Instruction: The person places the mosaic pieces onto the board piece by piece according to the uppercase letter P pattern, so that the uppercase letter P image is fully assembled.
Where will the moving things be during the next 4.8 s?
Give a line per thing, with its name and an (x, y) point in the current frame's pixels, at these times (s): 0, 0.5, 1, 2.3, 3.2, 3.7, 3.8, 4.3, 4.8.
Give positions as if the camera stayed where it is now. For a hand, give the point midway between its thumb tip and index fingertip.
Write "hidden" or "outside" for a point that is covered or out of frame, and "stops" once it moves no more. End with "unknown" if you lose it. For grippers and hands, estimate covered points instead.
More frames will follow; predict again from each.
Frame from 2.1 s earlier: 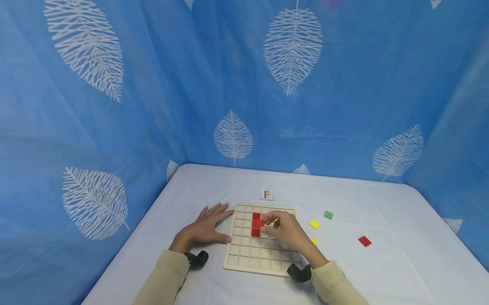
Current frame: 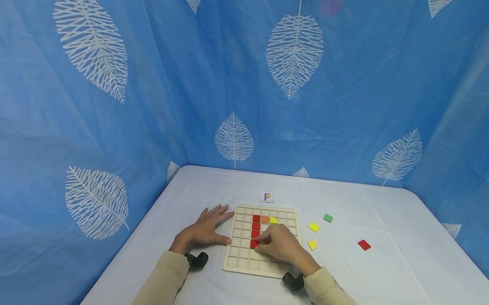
right hand: (256, 247) (256, 247) (256, 246) (261, 242) (313, 198) (347, 195) (350, 196) (360, 207) (361, 222)

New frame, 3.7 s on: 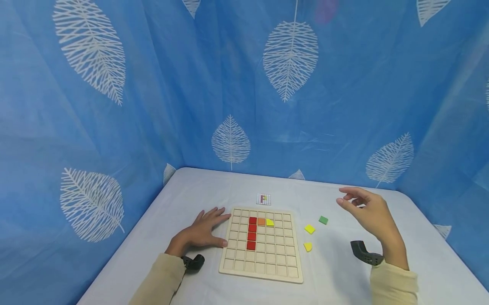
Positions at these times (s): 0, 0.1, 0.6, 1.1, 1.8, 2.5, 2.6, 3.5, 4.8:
red square tile: (358, 245) (358, 245) (358, 245) (358, 245) (358, 245) (358, 245) (358, 245) (357, 243) (353, 218)
right hand: (341, 196) (344, 197) (354, 208) (356, 223) (360, 243) (361, 247) (361, 247) (360, 245) (355, 221)

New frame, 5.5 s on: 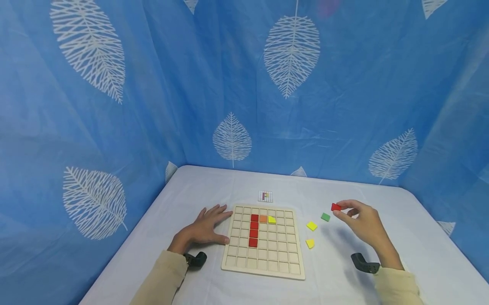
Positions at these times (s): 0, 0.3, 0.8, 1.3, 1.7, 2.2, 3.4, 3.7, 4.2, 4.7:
red square tile: (336, 208) (325, 206) (297, 204) (277, 206) (267, 213) (257, 226) (255, 250) stops
right hand: (338, 208) (327, 207) (298, 207) (277, 208) (266, 217) (258, 229) (255, 255) stops

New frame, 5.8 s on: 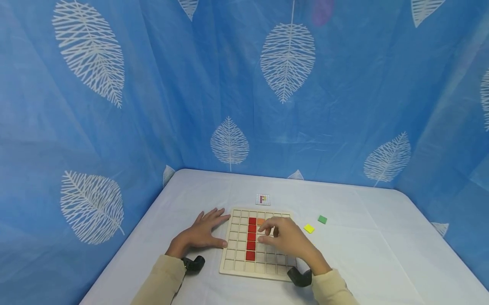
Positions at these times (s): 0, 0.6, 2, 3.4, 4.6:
right hand: (260, 239) (285, 212) (324, 210) (328, 221) (329, 221)

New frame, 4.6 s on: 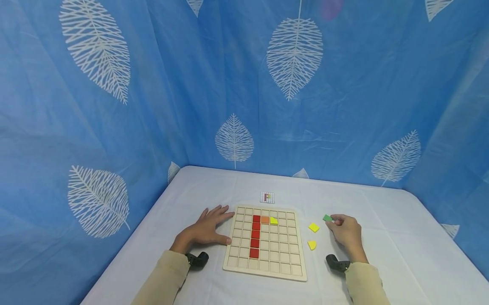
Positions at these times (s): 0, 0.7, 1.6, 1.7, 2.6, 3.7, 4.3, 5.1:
green square tile: (328, 219) (325, 215) (322, 198) (320, 196) (282, 205) (265, 229) (264, 234) (265, 235)
right hand: (334, 221) (331, 218) (326, 198) (324, 197) (286, 207) (268, 232) (268, 236) (267, 237)

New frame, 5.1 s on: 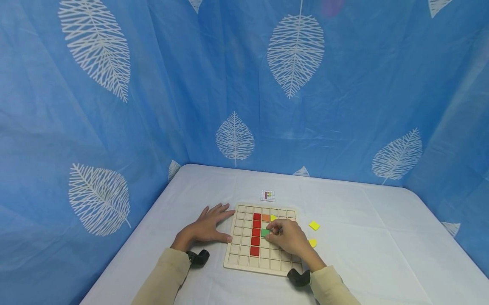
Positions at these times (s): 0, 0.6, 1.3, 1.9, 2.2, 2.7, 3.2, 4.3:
right hand: (268, 235) (268, 236) (268, 236) (270, 232) (276, 222) (290, 207) (313, 205) (315, 228)

